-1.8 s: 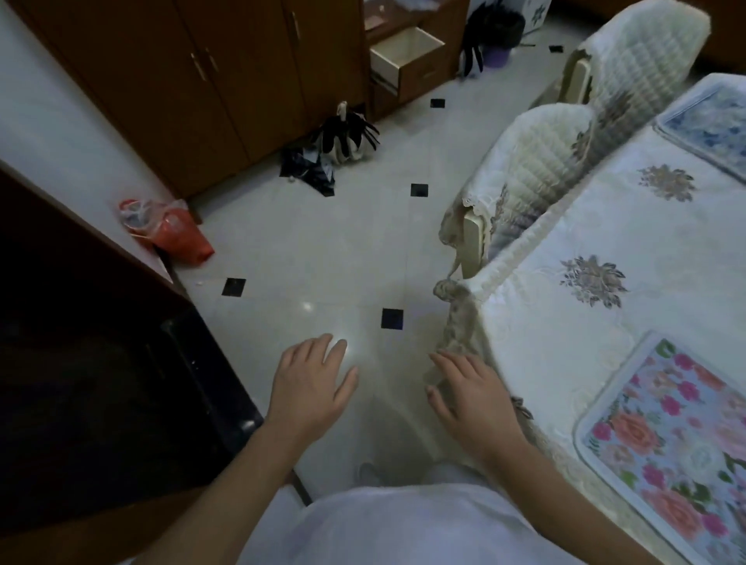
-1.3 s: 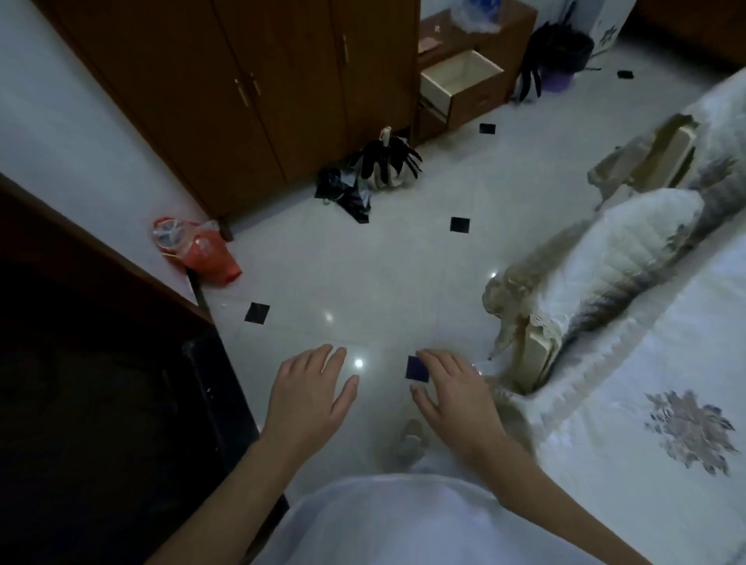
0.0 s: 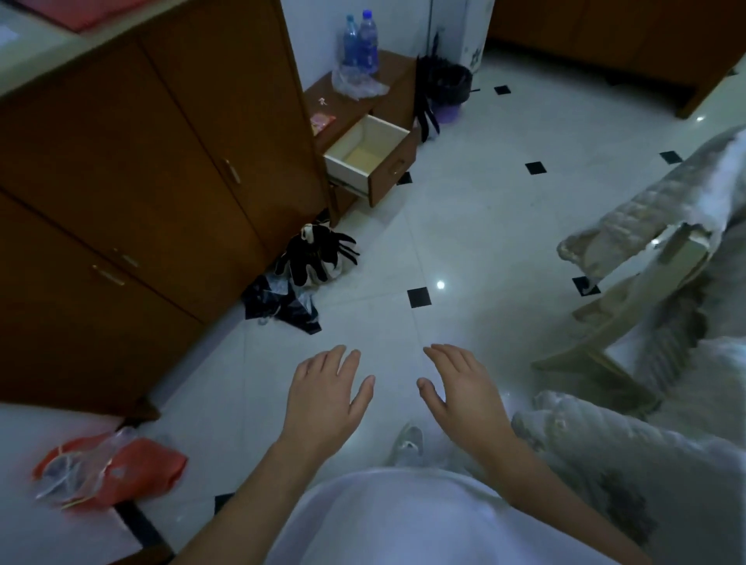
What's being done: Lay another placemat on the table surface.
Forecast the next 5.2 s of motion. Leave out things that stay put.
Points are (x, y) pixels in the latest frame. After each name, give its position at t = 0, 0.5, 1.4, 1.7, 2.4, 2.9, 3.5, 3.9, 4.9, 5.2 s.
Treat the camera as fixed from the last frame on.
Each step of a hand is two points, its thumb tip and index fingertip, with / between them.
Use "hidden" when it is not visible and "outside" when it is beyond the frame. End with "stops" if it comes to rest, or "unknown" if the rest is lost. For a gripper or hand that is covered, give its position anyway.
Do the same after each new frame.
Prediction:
left hand: (365, 378)/(352, 362) (369, 257)/(360, 253) (551, 143)/(547, 143) (564, 118)/(560, 118) (734, 119)/(742, 127) outside outside outside outside outside
right hand: (423, 378)/(428, 355) (415, 235)/(422, 225) (578, 176)/(591, 181) (608, 122)/(620, 125) (714, 143)/(740, 155) outside outside outside outside outside

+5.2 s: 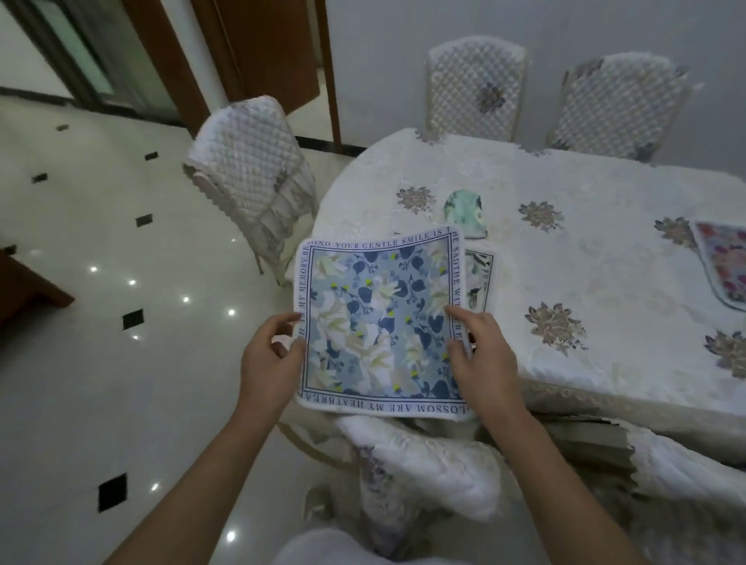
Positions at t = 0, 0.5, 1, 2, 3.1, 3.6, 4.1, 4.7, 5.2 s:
blue floral placemat: (380, 323) (173, 338) (91, 354) (172, 195) (347, 174) (367, 195) (368, 199) (376, 186) (370, 186)
left hand: (300, 340)/(301, 316) (57, 380)/(47, 357) outside (99, 182)/(96, 169) (315, 133)/(320, 126) (331, 166)/(334, 163) (323, 177)/(326, 175) (349, 143)/(351, 140) (335, 161)/(337, 156)
right hand: (453, 336)/(449, 307) (237, 328)/(223, 299) (134, 329)/(116, 304) (212, 180)/(217, 168) (375, 184)/(384, 179) (384, 215)/(394, 213) (391, 187)/(401, 185) (410, 189)/(419, 184) (409, 196)/(418, 189)

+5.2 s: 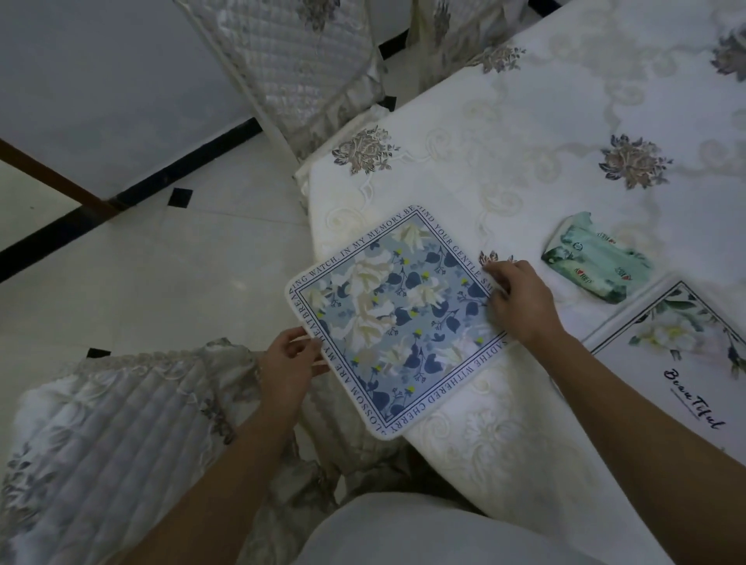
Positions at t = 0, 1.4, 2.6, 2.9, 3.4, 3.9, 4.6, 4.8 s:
blue floral placemat: (399, 315) (450, 299) (444, 295) (449, 297) (452, 296) (450, 298) stops
left hand: (318, 340)/(313, 332) (367, 302)/(351, 277) (468, 233)/(467, 210) (487, 248)/(491, 225) (426, 262)/(421, 237) (360, 339)/(363, 307) (350, 341)/(362, 311) (341, 320)/(347, 289)
right hand: (498, 292)/(487, 267) (500, 302)/(500, 269) (508, 294)/(517, 266) (504, 284)/(514, 257) (525, 337)/(548, 304) (464, 406)/(486, 367) (399, 415)/(407, 371) (399, 408)/(407, 370)

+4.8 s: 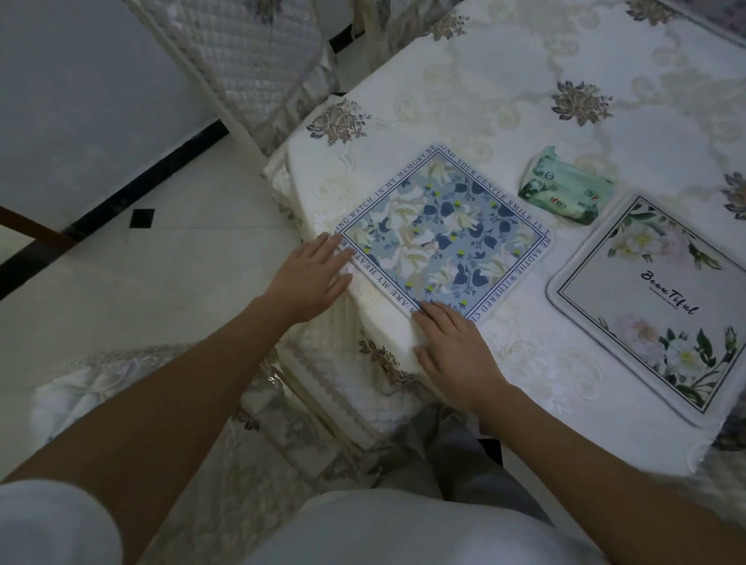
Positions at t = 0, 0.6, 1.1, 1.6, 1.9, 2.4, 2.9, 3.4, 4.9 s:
left hand: (348, 276)/(346, 251) (350, 266)/(350, 240) (374, 247)/(366, 229) (434, 188)/(427, 167) (483, 199)/(477, 186) (451, 182)/(445, 169) (449, 184)/(447, 164) (401, 227)/(395, 209) (368, 310)/(372, 283)
right hand: (418, 347)/(418, 314) (433, 352)/(431, 316) (487, 318)/(494, 289) (522, 244)/(535, 220) (501, 224)/(514, 197) (515, 239)/(525, 213) (514, 239)/(521, 212) (511, 285)/(528, 253) (395, 329)/(399, 295)

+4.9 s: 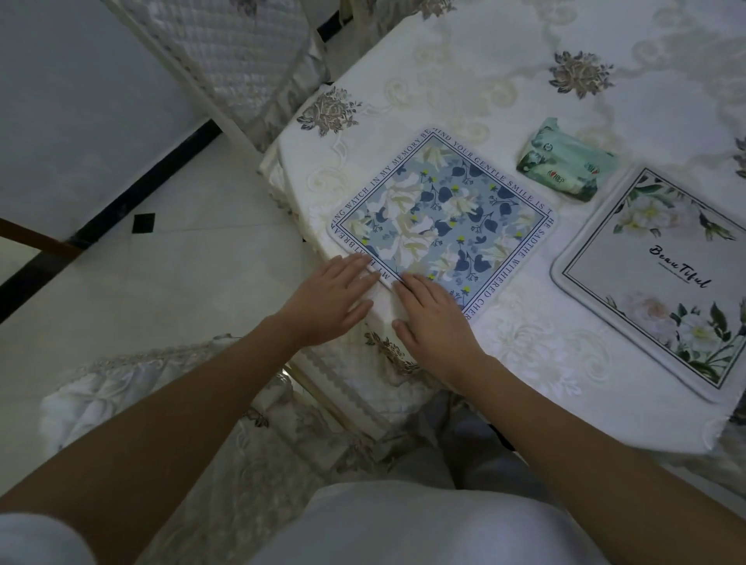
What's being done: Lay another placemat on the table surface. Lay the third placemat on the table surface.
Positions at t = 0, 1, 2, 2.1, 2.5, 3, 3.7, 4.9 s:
blue floral placemat: (443, 224) (441, 231) (428, 240) (428, 239) (437, 232) (441, 226) (435, 227) (435, 227)
left hand: (368, 302)/(371, 274) (380, 224)/(371, 205) (449, 165)/(448, 148) (436, 163)/(432, 144) (391, 220)/(382, 198) (388, 307)/(382, 285) (404, 336)/(388, 310) outside/(723, 348)
right hand: (396, 319)/(399, 285) (507, 272)/(518, 244) (510, 213)/(515, 186) (523, 223)/(527, 196) (511, 271)/(521, 239) (457, 343)/(456, 309) (478, 376)/(484, 346) outside

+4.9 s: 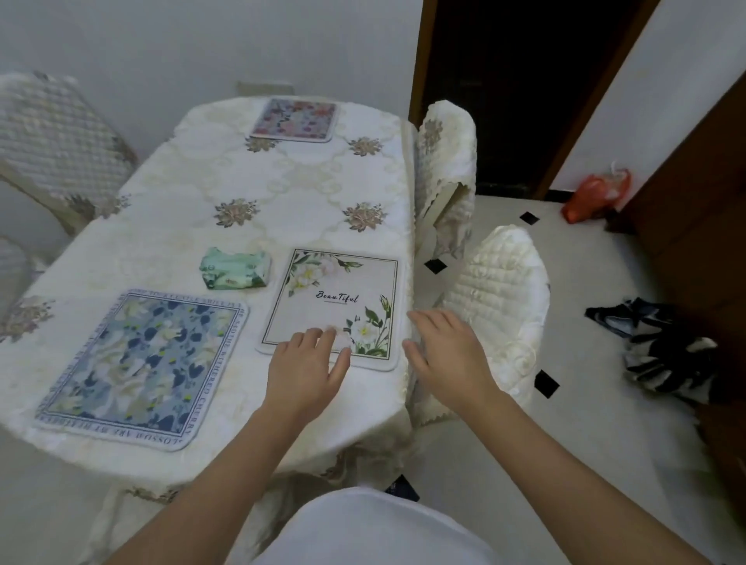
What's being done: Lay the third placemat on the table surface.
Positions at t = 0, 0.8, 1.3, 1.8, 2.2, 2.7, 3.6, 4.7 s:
white floral 'Beautiful' placemat: (337, 302) (337, 299) (340, 301) (339, 302) (340, 304) (343, 309) (386, 302) (334, 307)
left hand: (344, 352)/(329, 339) (343, 330)/(318, 334) (335, 340)/(313, 345) (305, 331)/(282, 328) (294, 317)/(276, 306) (286, 318)/(281, 307) (373, 341)/(360, 333) (348, 351)/(324, 354)
right hand: (408, 338)/(412, 318) (375, 265)/(367, 254) (396, 287)/(386, 274) (396, 312)/(392, 294) (389, 320)/(396, 300) (400, 306)/(394, 286) (423, 250)/(403, 241) (359, 254)/(340, 251)

